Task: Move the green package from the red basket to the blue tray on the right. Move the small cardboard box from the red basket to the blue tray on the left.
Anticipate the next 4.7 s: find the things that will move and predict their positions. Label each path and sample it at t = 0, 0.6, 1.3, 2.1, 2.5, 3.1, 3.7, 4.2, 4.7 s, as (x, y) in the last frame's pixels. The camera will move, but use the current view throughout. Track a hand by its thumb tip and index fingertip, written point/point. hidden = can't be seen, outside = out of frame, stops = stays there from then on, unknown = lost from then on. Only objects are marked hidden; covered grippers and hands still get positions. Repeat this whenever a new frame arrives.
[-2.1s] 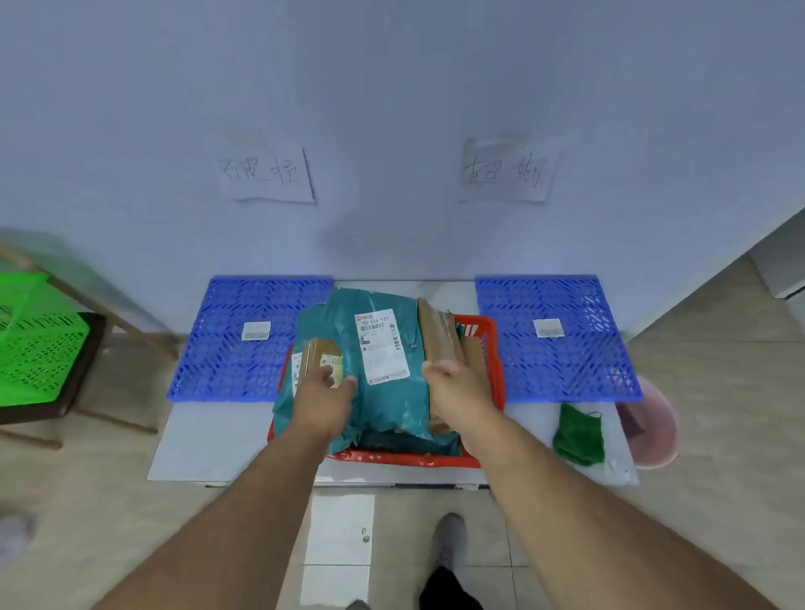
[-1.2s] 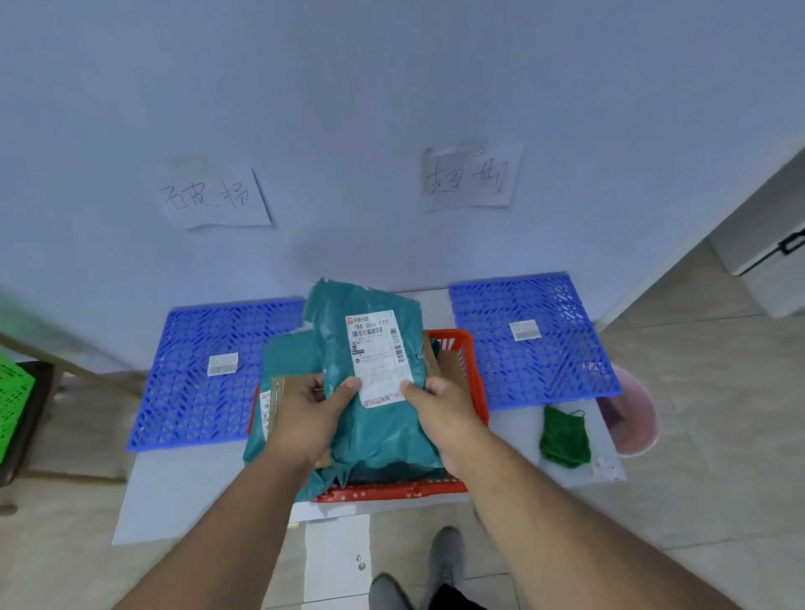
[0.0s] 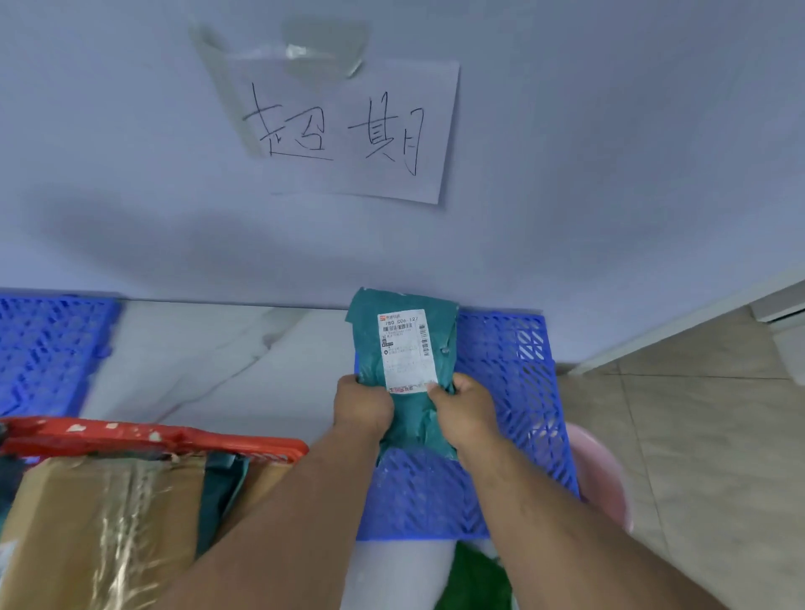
long cardboard box with scribbled label: (107, 535) (107, 535) outside (114, 570) (114, 570) (114, 570) (114, 570) hidden hidden
left hand: (377, 397)/(380, 386) (379, 393)/(363, 372) outside outside unknown
right hand: (431, 385)/(425, 387) (421, 385)/(451, 378) outside/(48, 579) outside outside outside outside outside outside

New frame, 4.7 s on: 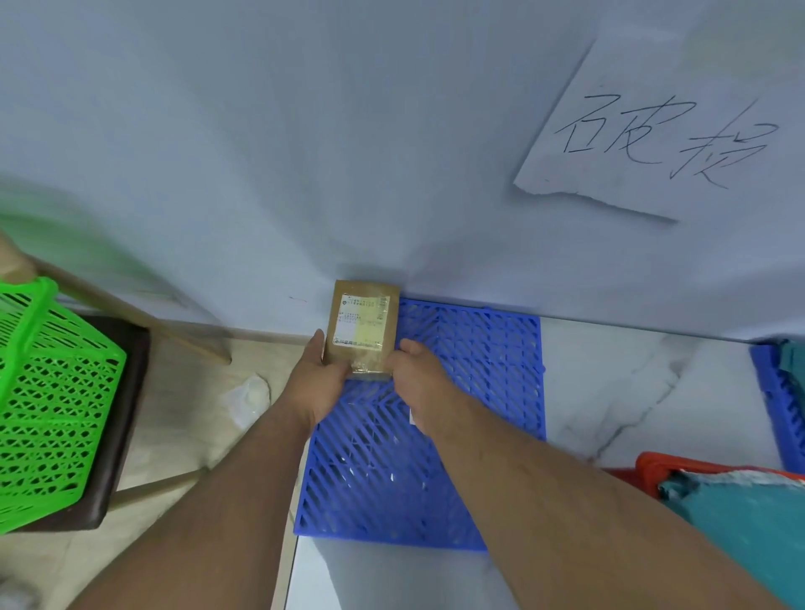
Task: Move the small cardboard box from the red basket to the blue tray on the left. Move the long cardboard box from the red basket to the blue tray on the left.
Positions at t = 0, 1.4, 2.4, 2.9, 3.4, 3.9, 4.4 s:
long cardboard box with scribbled label: hidden outside outside outside (689, 506) (462, 359) (434, 347)
left hand: (347, 362)/(341, 326) outside outside unknown
right hand: (388, 363)/(382, 350) outside outside outside outside (517, 412)/(490, 375) (481, 395)/(463, 358)

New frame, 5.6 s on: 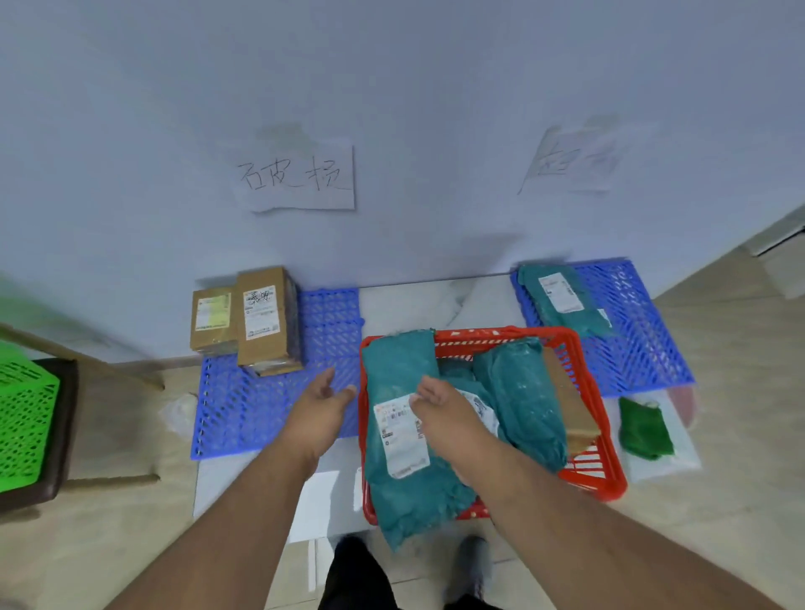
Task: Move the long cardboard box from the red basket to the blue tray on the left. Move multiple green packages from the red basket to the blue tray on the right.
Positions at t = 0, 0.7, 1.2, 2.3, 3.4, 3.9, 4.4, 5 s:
long green mailer package: (405, 434) (413, 435) (420, 421) (721, 382) (632, 293) (617, 302) stops
left hand: (353, 388)/(331, 369) (395, 431)/(397, 421) (407, 425)/(414, 402) (723, 384)/(698, 351) (646, 315)/(618, 280) (637, 351)/(633, 332) (646, 348)/(641, 320) (662, 349)/(612, 324)
right hand: (413, 402)/(411, 384) (451, 408)/(441, 408) (436, 397)/(426, 392) (737, 358)/(719, 360) (638, 280)/(628, 282) (628, 300)/(613, 286) (644, 309)/(633, 297) (708, 330)/(681, 326)

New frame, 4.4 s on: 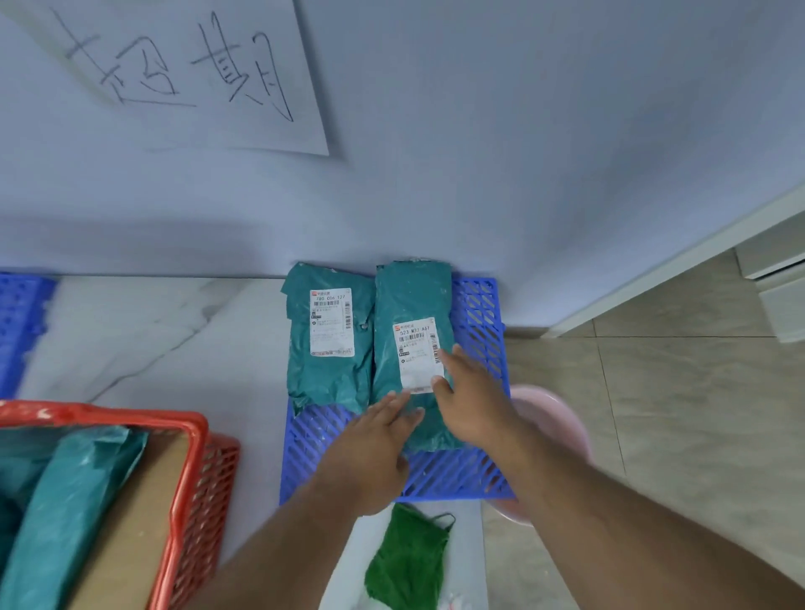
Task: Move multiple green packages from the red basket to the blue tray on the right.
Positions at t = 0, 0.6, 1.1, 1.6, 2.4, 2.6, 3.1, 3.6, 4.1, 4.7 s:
green mailer package with handwritten label: outside outside outside outside outside outside outside outside (506, 446) (491, 344)
left hand: (405, 451)/(420, 397) outside outside outside outside outside outside outside (487, 486)/(501, 425) (481, 361)/(461, 323)
right hand: (436, 377)/(439, 349) (172, 596)/(227, 523) outside outside outside outside outside outside/(382, 563) (559, 446)/(546, 426) (511, 351)/(504, 345)

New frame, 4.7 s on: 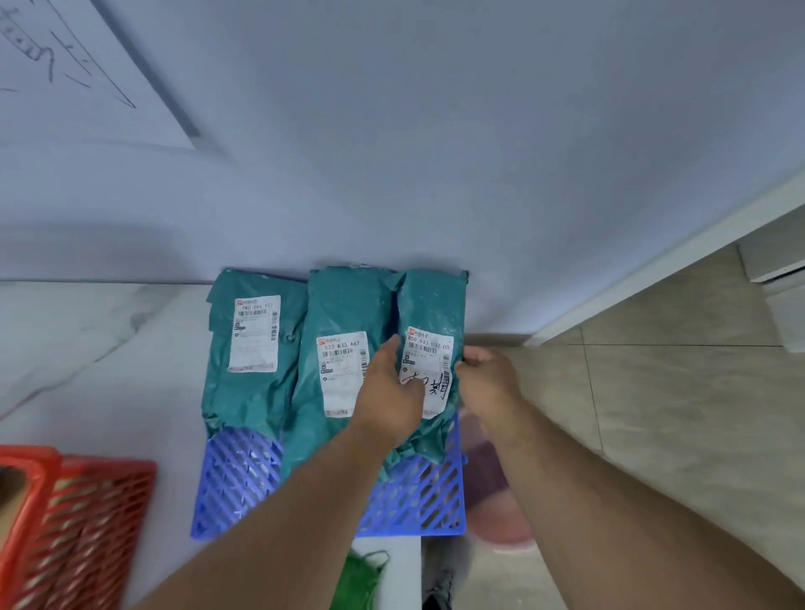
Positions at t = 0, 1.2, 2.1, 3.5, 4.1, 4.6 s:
left hand: (412, 383)/(397, 338) outside outside outside outside outside
right hand: (456, 370)/(443, 364) outside outside outside outside outside

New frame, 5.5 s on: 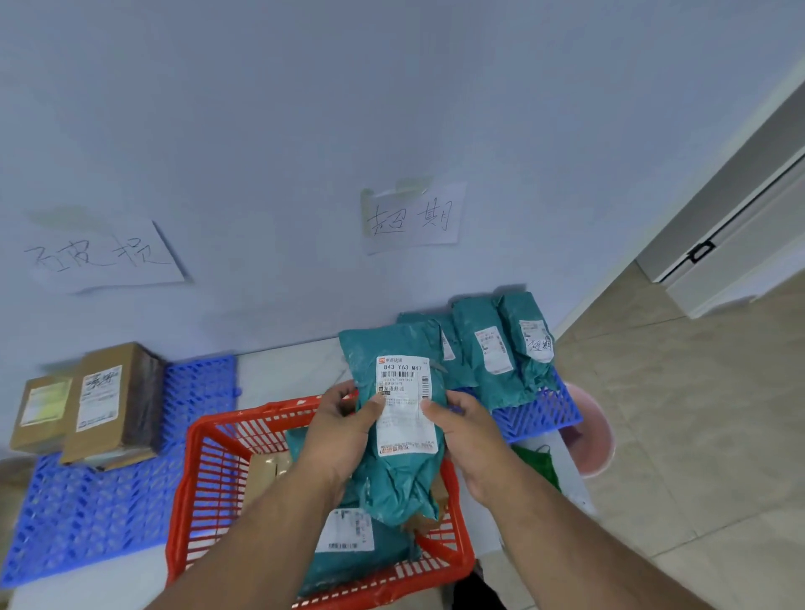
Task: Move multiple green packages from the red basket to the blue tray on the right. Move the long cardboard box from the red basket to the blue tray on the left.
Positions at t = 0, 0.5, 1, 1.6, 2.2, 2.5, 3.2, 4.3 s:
plump green mailer package: (399, 418) (463, 351) (444, 342) (442, 336) (433, 343) stops
long cardboard box with split seam: (434, 501) (434, 501) (434, 501) (434, 501) (434, 501) (434, 501) (404, 458) (265, 448)
left hand: (382, 395)/(371, 386) (453, 347)/(455, 337) (442, 344)/(446, 329) (434, 344)/(427, 328) (252, 496)/(247, 477) (246, 539)/(242, 518) (415, 503)/(418, 488) (254, 486)/(250, 477)
right hand: (419, 402)/(422, 395) (492, 340)/(486, 336) (467, 337)/(457, 331) (473, 338)/(463, 331) (387, 468)/(379, 466) (370, 526)/(361, 531) (432, 484)/(428, 484) (288, 486)/(270, 464)

